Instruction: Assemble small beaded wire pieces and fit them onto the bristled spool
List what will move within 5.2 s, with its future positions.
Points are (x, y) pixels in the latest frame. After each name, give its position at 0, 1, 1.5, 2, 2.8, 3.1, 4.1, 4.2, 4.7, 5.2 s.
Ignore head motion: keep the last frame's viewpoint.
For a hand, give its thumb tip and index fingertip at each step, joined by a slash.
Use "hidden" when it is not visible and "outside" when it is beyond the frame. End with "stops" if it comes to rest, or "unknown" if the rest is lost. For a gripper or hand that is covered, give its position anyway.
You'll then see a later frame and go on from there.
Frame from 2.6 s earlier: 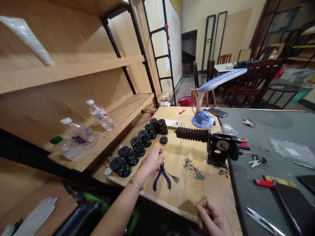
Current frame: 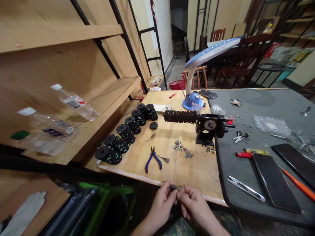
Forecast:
bundle of small wire hooks with white stem: (173, 187) (177, 192) (176, 192) (176, 192) (168, 178) (164, 178) (174, 183) (174, 182) (175, 187) (176, 189)
left hand: (180, 189)/(177, 193) (179, 193)/(180, 197) (182, 198)/(180, 196) (181, 194)/(180, 197) (173, 175)/(170, 177) (170, 175)/(168, 178) (180, 184)/(179, 184) (179, 183)/(177, 184) (180, 189)/(176, 192) (183, 191)/(176, 195)
right hand: (175, 190)/(178, 200) (181, 183)/(182, 190) (184, 183)/(185, 190) (184, 183)/(185, 190) (185, 190)/(189, 198) (188, 186)/(191, 194) (182, 186)/(185, 194) (183, 185)/(187, 193) (182, 187)/(186, 196) (180, 185)/(182, 193)

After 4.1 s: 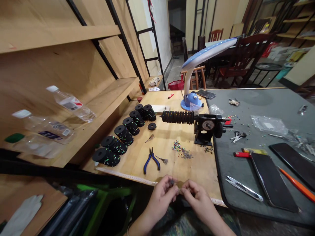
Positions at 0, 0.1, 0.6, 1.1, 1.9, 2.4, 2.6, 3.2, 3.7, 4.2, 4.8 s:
bundle of small wire hooks with white stem: (172, 184) (173, 184) (174, 188) (175, 190) (173, 187) (173, 185) (173, 185) (175, 188) stops
left hand: (179, 185)/(178, 185) (177, 184)/(176, 185) (179, 190)/(174, 193) (181, 192)/(174, 196) (179, 185)/(175, 190) (179, 185)/(176, 191) (178, 185)/(176, 190) (177, 189)/(178, 194) (178, 192)/(179, 197) (181, 195)/(179, 197) (182, 192)/(181, 194)
right hand: (180, 187)/(184, 195) (181, 186)/(185, 194) (180, 188)/(185, 197) (178, 187)/(180, 194) (179, 187)/(183, 195) (176, 188)/(182, 198) (176, 188)/(182, 198) (178, 186)/(182, 193) (181, 182)/(184, 189) stops

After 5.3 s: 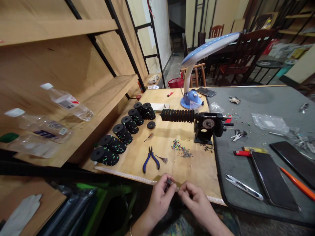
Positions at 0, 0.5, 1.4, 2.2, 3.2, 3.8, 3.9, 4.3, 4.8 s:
bundle of small wire hooks with white stem: (169, 182) (156, 174) (163, 183) (140, 159) (141, 156) stops
left hand: (176, 184)/(176, 184) (164, 173)/(164, 174) (176, 182)/(174, 188) (145, 159)/(144, 156) (211, 149)/(209, 149) (205, 164)/(206, 164) (198, 172)/(195, 170) (178, 178)/(178, 179) (176, 178)/(176, 178)
right hand: (179, 190)/(182, 198) (186, 192)/(189, 198) (184, 189)/(182, 184) (190, 176)/(192, 183) (206, 180)/(203, 186) (206, 186)/(204, 193) (200, 189)/(199, 196) (177, 190)/(181, 196) (176, 191)/(178, 195)

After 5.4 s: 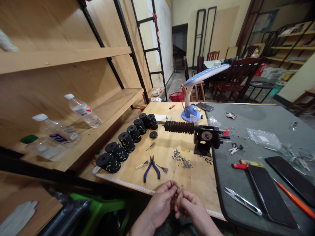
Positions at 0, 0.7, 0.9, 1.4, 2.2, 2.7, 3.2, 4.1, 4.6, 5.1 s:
left hand: (177, 186)/(177, 187) (177, 186)/(177, 188) (177, 185)/(177, 187) (177, 185)/(176, 187) (179, 186)/(178, 190) (178, 185)/(176, 187) (170, 174)/(167, 178) (170, 173)/(168, 182) (163, 163)/(162, 168) (154, 145)/(155, 146)
right hand: (178, 201)/(178, 205) (178, 200)/(178, 204) (179, 201)/(179, 204) (178, 200)/(179, 204) (178, 190)/(180, 199) (175, 187)/(178, 196) (178, 187)/(175, 191) (185, 174)/(180, 158) (170, 183)/(171, 193) (182, 181)/(181, 189)

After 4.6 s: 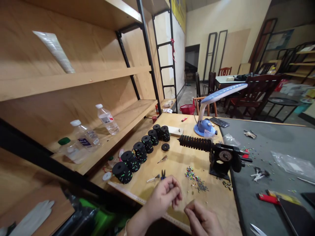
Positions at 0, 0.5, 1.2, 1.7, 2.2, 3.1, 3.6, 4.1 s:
bundle of small wire hooks with white stem: (154, 178) (154, 178) (154, 178) (156, 177) (158, 176) (189, 234) (188, 234) (188, 230)
bundle of small wire hooks with brown stem: (163, 159) (165, 157) (175, 196) (171, 163) stops
left hand: (179, 181)/(176, 187) (166, 159)/(167, 159) (177, 197)/(176, 200) (170, 165)/(172, 164) (155, 178)/(157, 179) (195, 233)/outside (196, 234)/outside (198, 234)/(193, 235)
right hand: (186, 207)/(186, 219) (199, 206)/(197, 216) (199, 215)/(197, 227) (199, 221)/(196, 231) (195, 224)/(193, 235) (196, 230)/outside (193, 230)/outside (198, 229)/outside

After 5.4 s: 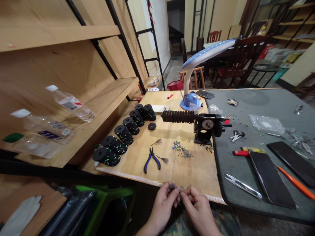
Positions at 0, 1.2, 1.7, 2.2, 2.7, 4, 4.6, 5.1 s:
bundle of small wire hooks with white stem: (172, 187) (175, 191) (175, 192) (172, 190) (169, 181) (171, 189) stops
left hand: (180, 187)/(177, 191) (183, 191)/(180, 195) (183, 194)/(181, 195) (182, 191)/(182, 193) (174, 180)/(172, 184) (179, 188)/(174, 193) (180, 188)/(176, 194) (180, 188)/(175, 195)
right hand: (180, 191)/(182, 201) (183, 183)/(184, 190) (185, 185)/(185, 191) (181, 187)/(182, 191) (183, 194)/(185, 200) (179, 190)/(185, 198) (178, 187)/(182, 196) (179, 185)/(181, 193)

